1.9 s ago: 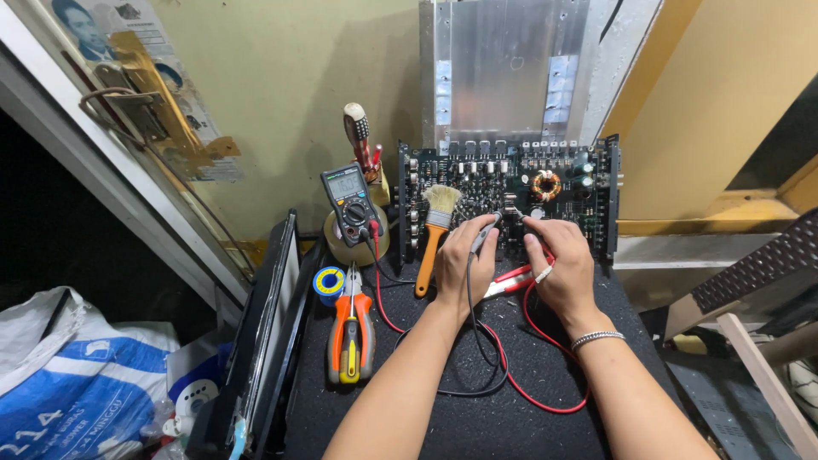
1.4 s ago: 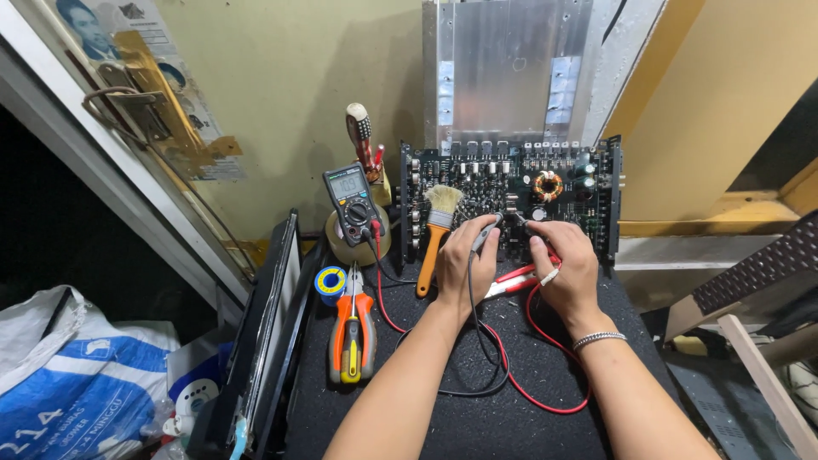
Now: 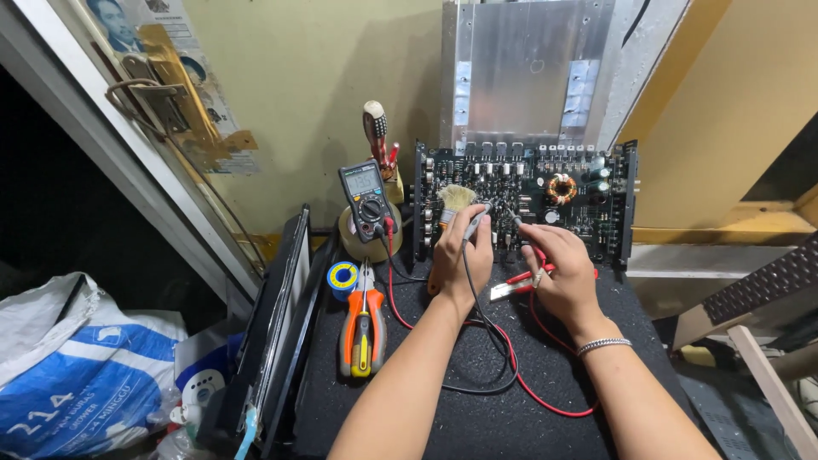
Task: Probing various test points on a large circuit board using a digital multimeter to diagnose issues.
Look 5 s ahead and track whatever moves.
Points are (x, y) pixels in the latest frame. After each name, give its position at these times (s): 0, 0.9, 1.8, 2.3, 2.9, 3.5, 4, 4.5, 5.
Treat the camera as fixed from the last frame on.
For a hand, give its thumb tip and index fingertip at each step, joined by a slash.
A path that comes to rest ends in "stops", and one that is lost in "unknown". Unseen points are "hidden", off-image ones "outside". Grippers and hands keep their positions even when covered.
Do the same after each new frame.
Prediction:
grey multimeter probe with black lead: (474, 224) (476, 225) (479, 225) (481, 224) (463, 225) (441, 211) (431, 215) (430, 211) (407, 208)
grey multimeter probe with red lead: (520, 226) (519, 217) (514, 208) (514, 209) (514, 221) (488, 227) (474, 247) stops
paintbrush with orange handle: (447, 226) (447, 226) (447, 226) (447, 226) (458, 205) (476, 230) (506, 223) (443, 134) (474, 219)
left hand: (486, 216)/(485, 209) (491, 218)/(489, 210) (491, 219)/(490, 206) (491, 217)/(490, 205) (463, 214)/(465, 192) (457, 202)/(450, 180) (439, 195)/(429, 179) (437, 206)/(429, 188) (410, 195)/(402, 178)
right hand: (523, 246)/(520, 227) (526, 232)/(521, 216) (521, 217)/(517, 207) (517, 220)/(514, 206) (506, 225)/(506, 210) (512, 230)/(490, 210) (488, 238)/(493, 216) (437, 133)/(435, 126) (473, 210)/(468, 215)

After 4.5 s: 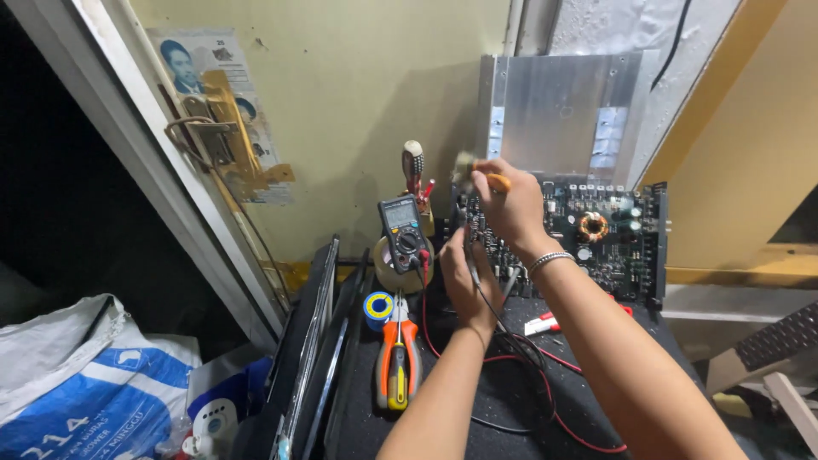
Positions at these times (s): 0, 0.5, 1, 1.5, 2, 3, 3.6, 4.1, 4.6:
grey multimeter probe with black lead: (468, 248) (447, 245) (421, 243) (443, 245) (463, 252) (447, 246) (472, 243) (490, 254) (501, 259)
grey multimeter probe with red lead: (511, 280) (511, 280) (511, 280) hidden hidden hidden (576, 226) (554, 241) (554, 242)
paintbrush with orange handle: (483, 176) (513, 257) (507, 282) (492, 255) (520, 272) (498, 356) stops
left hand: (475, 244)/(467, 226) (450, 232)/(443, 217) (424, 229)/(422, 216) (449, 233)/(445, 217) (471, 236)/(471, 219) (453, 231)/(455, 219) (482, 236)/(478, 227) (505, 245)/(505, 242) (516, 252)/(515, 248)
right hand: (474, 174)/(472, 167) (509, 248)/(504, 253) (501, 273)/(505, 289) (491, 266)/(484, 252) (522, 249)/(512, 267) (503, 304)/(496, 308) (590, 229)/(594, 204) (552, 238)/(550, 236) (552, 238)/(548, 241)

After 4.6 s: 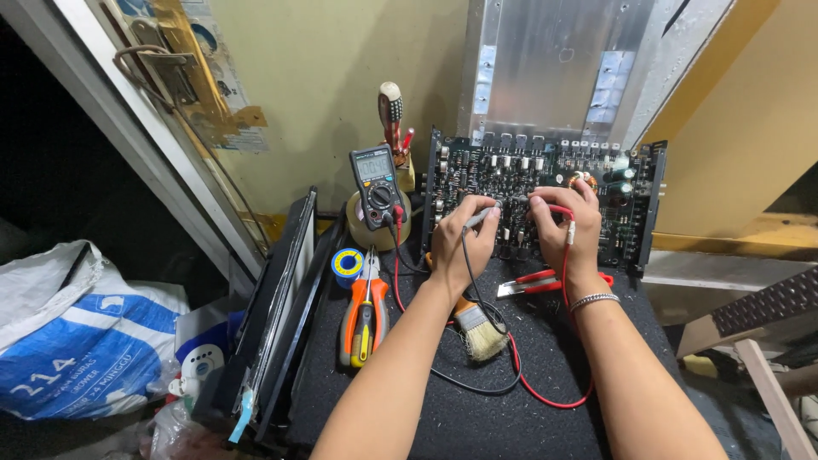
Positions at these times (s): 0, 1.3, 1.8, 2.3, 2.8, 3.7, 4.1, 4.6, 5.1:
grey multimeter probe with red lead: (537, 201) (524, 198) (521, 200) (511, 207) (505, 207) (513, 211) (523, 208) (524, 212) (516, 208)
left hand: (494, 210)/(494, 206) (487, 201)/(486, 196) (485, 201)/(485, 195) (480, 211)/(477, 199) (482, 213)/(480, 198) (483, 204)/(483, 193) (484, 202)/(484, 195) (487, 208)/(485, 199) (483, 209)/(483, 203)
right hand: (535, 197)/(531, 199) (523, 196)/(516, 192) (522, 200)/(514, 196) (515, 205)/(510, 203) (507, 208)/(508, 202) (508, 209)/(511, 208) (517, 203)/(518, 201) stops

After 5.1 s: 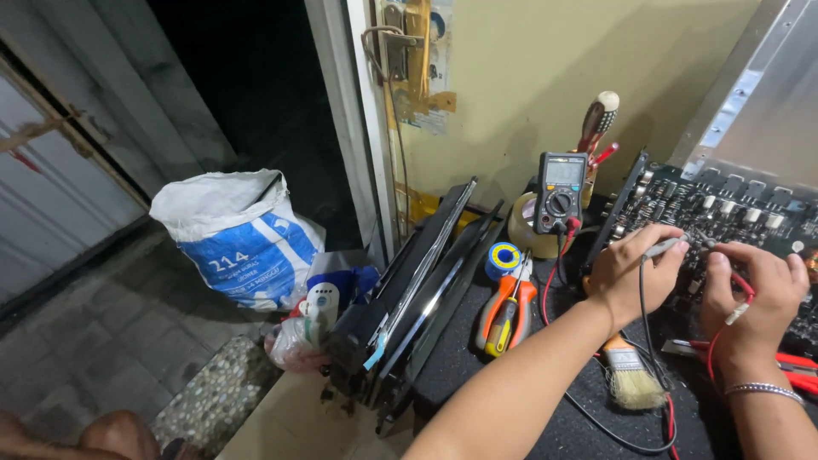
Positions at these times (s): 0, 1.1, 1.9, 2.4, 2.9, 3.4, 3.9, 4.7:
grey multimeter probe with red lead: (718, 258) (720, 260) (720, 259) (726, 259) (730, 264) stops
left hand: (682, 246)/(680, 240) (680, 248)/(679, 236) (680, 247)/(679, 234) (688, 243)/(687, 235) (690, 241)/(688, 235) (690, 241)/(687, 235) (692, 242)/(692, 235) (695, 241)/(696, 233)

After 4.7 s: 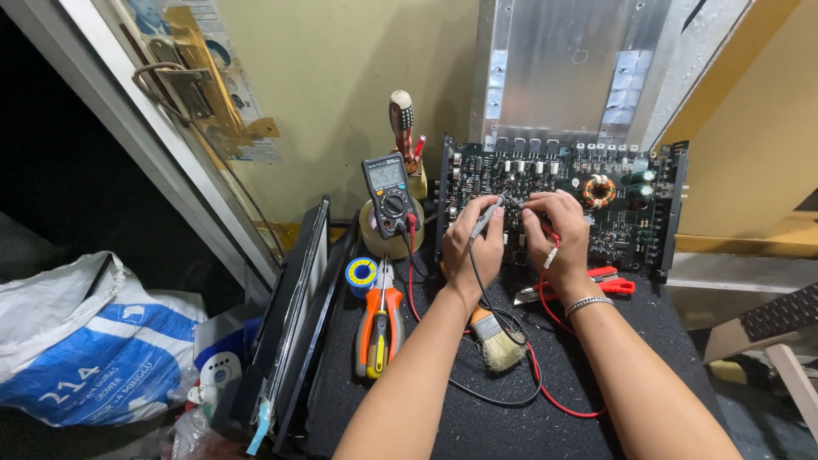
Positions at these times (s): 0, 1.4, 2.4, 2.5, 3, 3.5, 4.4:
grey multimeter probe with black lead: (484, 220) (464, 216) stops
grey multimeter probe with red lead: (533, 215) (526, 215) (516, 215) (517, 215) (520, 208) (523, 203) (524, 202)
left hand: (498, 206)/(498, 199) (478, 201)/(477, 199) stops
right hand: (528, 208)/(525, 208) (518, 210)/(514, 207) (510, 210)/(507, 207) (508, 210)/(504, 206) (516, 208)/(518, 202) (516, 201)/(514, 198) (514, 201)/(513, 196)

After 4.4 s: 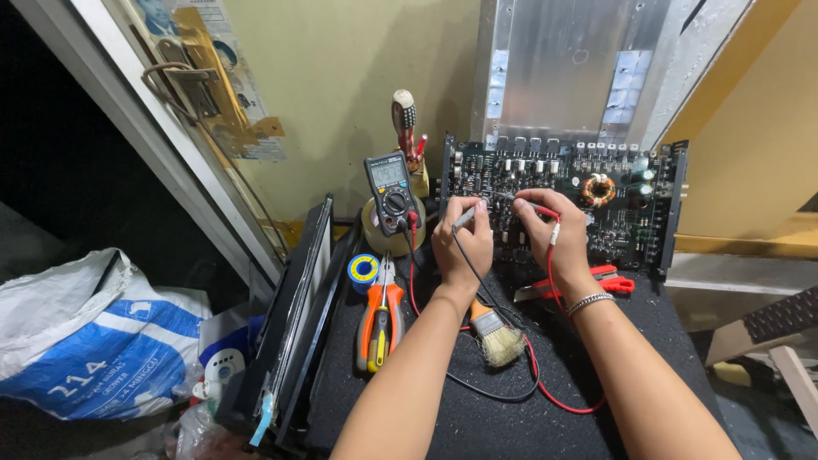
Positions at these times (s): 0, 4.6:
grey multimeter probe with black lead: (465, 216) (522, 236)
grey multimeter probe with red lead: (525, 203) (531, 227)
left hand: (479, 203)/(478, 205) outside/(586, 435)

